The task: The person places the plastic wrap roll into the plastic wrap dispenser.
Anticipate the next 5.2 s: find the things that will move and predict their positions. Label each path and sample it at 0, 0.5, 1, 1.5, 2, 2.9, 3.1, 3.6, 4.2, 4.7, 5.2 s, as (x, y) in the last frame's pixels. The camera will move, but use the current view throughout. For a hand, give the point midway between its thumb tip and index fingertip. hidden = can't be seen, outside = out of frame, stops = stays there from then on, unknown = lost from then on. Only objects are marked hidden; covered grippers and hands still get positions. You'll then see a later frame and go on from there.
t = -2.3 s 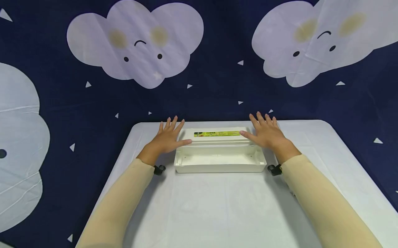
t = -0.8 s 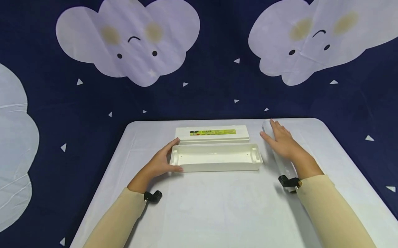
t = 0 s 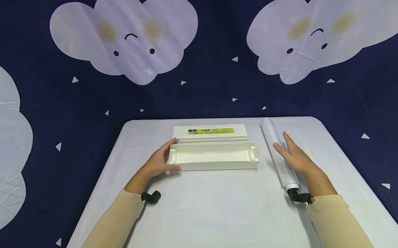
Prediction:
plastic wrap roll: (279, 153) (279, 153) (279, 153) (279, 153) (277, 153) (278, 153) (279, 152) (280, 150) (280, 146) (276, 142) (266, 138)
right hand: (281, 138) (280, 143) (280, 146) (279, 146) (277, 148) (279, 149) (280, 148) (281, 147) (281, 142) (276, 137) (267, 135)

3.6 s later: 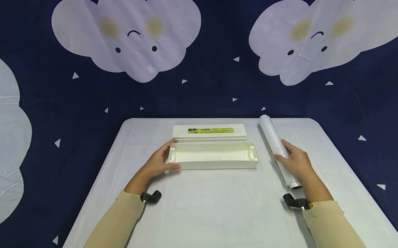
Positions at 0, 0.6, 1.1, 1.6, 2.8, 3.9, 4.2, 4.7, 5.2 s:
plastic wrap roll: (279, 150) (280, 146) (275, 142) (266, 138) (246, 140) (231, 145) (225, 147) (221, 150) (217, 151)
right hand: (280, 147) (281, 143) (276, 138) (266, 135) (246, 138) (233, 145) (229, 147) (225, 150) (220, 153)

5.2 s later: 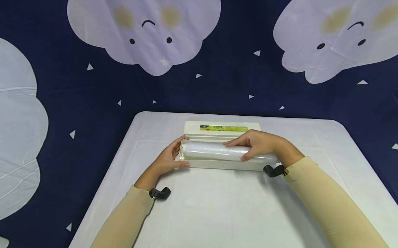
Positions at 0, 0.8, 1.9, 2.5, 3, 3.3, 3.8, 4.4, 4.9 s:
right hand: (234, 154) (230, 154) (231, 153) (230, 154) (230, 155) (229, 155) (230, 154) (237, 153) (249, 141)

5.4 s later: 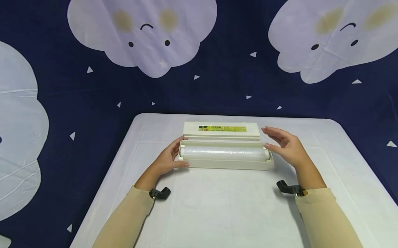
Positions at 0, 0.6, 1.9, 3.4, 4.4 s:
left hand: (187, 150) (187, 150) (187, 150) (185, 148) (181, 132)
right hand: (266, 138) (265, 149) (264, 153) stops

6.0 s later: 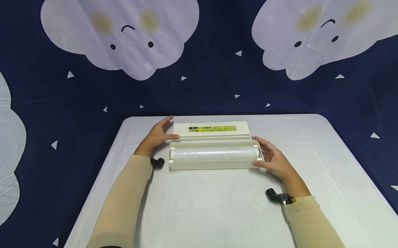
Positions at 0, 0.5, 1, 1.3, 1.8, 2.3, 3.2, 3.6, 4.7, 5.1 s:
right hand: (254, 151) (254, 151) (254, 151) (254, 151) (254, 151) (254, 151) (259, 143) (260, 134) (245, 128) (243, 129)

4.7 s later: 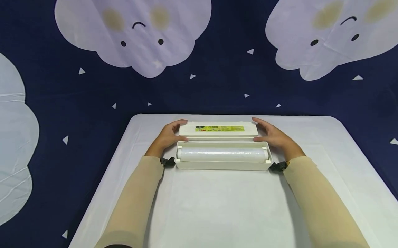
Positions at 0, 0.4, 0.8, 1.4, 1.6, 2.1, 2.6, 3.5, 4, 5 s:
white dispenser lid with yellow-green label: (219, 130) (219, 129) (219, 129) (221, 127) (222, 125) (222, 126) (223, 136) (224, 147) stops
left hand: (188, 131) (189, 131) (188, 131) (189, 129) (189, 126) (186, 128) (185, 139) (185, 150) stops
right hand: (254, 128) (251, 129) (251, 130) (256, 126) (257, 124) (261, 125) (266, 135) (267, 147) (267, 149) (268, 150)

